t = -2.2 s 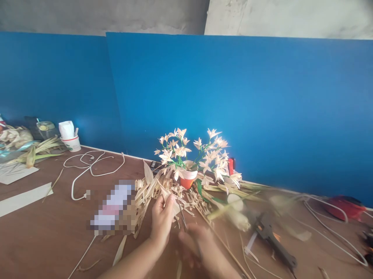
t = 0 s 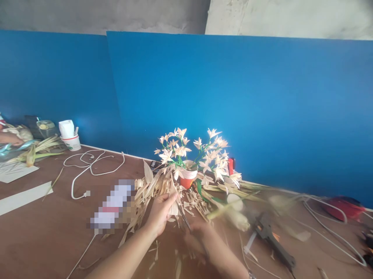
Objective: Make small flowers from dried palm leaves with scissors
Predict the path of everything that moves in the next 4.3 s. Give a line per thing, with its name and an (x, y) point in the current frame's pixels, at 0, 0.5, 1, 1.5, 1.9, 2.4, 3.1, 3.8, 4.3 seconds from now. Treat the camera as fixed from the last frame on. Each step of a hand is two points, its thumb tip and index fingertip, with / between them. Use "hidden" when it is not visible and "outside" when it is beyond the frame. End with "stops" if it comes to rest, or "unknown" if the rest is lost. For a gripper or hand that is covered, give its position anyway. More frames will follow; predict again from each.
left hand: (179, 193)/(178, 201) (180, 194)/(179, 203) (177, 192)/(177, 199) (178, 193)/(176, 200) (175, 191)/(176, 196) (173, 190)/(174, 195) (172, 192)/(171, 203) stops
right hand: (184, 232)/(192, 244) (185, 237)/(193, 246) (181, 246)/(187, 252) (183, 243)/(188, 253) (186, 241)/(191, 253) (181, 239)/(189, 254) (176, 237)/(181, 248) (176, 231)/(181, 247) (177, 229)/(180, 245)

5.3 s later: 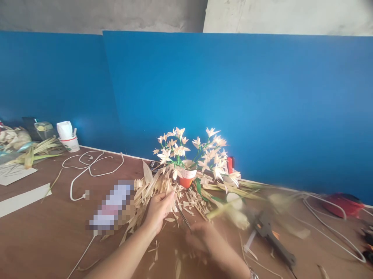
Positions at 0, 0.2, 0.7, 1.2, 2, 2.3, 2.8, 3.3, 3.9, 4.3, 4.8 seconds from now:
metal scissors: (188, 225) (189, 225) (190, 226) (191, 225) (198, 215) (202, 213) (192, 217) (187, 222) stops
dried palm leaf piece: (172, 198) (173, 199) (175, 201) (176, 201) (179, 206) (184, 210) (172, 198) (170, 195) (173, 199) stops
left hand: (176, 191)/(176, 200) (179, 193)/(179, 201) (179, 194)/(178, 202) (179, 196)/(173, 204) (182, 202)/(181, 200) (187, 208)/(184, 206) (173, 191)/(172, 198) (173, 190)/(171, 197) (177, 192)/(175, 201) (175, 191)/(174, 201) (175, 191)/(176, 198)
right hand: (184, 233)/(191, 246) (184, 235)/(192, 247) (186, 238)/(191, 249) (191, 237)/(193, 248) (187, 222)/(191, 218) (191, 218)/(194, 213) (185, 224)/(188, 225) (181, 232)/(185, 236) (181, 228)/(187, 237) stops

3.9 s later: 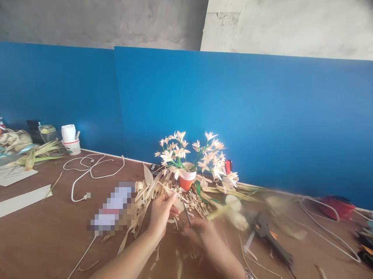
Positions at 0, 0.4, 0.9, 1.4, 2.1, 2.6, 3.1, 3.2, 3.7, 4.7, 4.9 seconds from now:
right hand: (182, 226)/(188, 236) (182, 227)/(190, 238) (182, 229)/(189, 238) (182, 233)/(188, 241) (184, 232)/(189, 240) (187, 237)/(191, 245) (190, 241)/(192, 247) (190, 242)/(192, 247) (189, 243)/(188, 250) (189, 240)/(188, 247) (189, 239)/(189, 246)

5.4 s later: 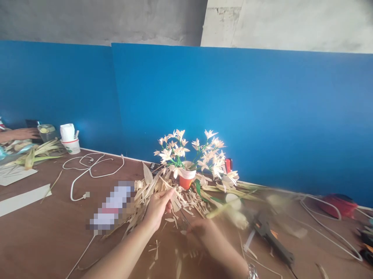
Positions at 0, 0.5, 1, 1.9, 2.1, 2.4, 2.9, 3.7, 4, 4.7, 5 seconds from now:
metal scissors: (186, 222) (188, 221) (188, 222) (189, 222) (200, 214) (204, 210) (198, 222) (194, 222) (191, 224) (192, 220) (191, 220)
dried palm leaf piece: (172, 195) (173, 195) (175, 196) (175, 196) (178, 200) (184, 208) (169, 191) (168, 188) (167, 188) (174, 194) (174, 193)
left hand: (175, 190)/(175, 198) (176, 190)/(175, 197) (177, 192)/(176, 196) (176, 192)/(173, 194) (178, 193)/(175, 197) (187, 204)/(186, 208) (177, 193)/(176, 195) (174, 194)/(172, 195) (172, 193)/(171, 193) (179, 200)/(177, 200) (179, 199)/(176, 200)
right hand: (190, 236)/(189, 243) (189, 234)/(189, 241) (188, 233)/(189, 239) (187, 233)/(190, 237) (190, 221)/(194, 220) (191, 215)/(194, 213) (193, 223)/(193, 221) (189, 230)/(188, 231) (188, 235)/(190, 241) (184, 229)/(190, 235) (183, 229)/(189, 235)

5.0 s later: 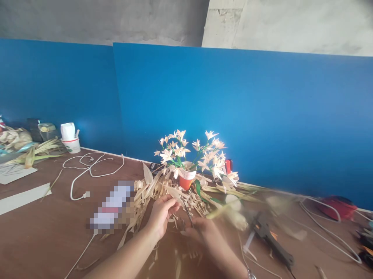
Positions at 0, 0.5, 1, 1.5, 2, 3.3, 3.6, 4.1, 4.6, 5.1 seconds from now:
right hand: (183, 230)/(188, 236) (182, 229)/(188, 236) (183, 230)/(189, 239) (184, 230)/(189, 238) (188, 231)/(189, 240) (187, 234)/(191, 244) (188, 234)/(191, 244) (188, 234)/(191, 245) (189, 237)/(187, 244) (190, 239)/(188, 247)

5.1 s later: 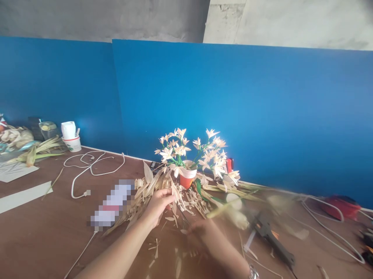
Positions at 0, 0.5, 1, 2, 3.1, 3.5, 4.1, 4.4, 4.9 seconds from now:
right hand: (190, 238)/(189, 245) (192, 240)/(190, 247) (194, 239)/(189, 247) (193, 241)/(190, 246) (191, 241)/(194, 247) (191, 239)/(191, 246) (193, 241)/(195, 249) stops

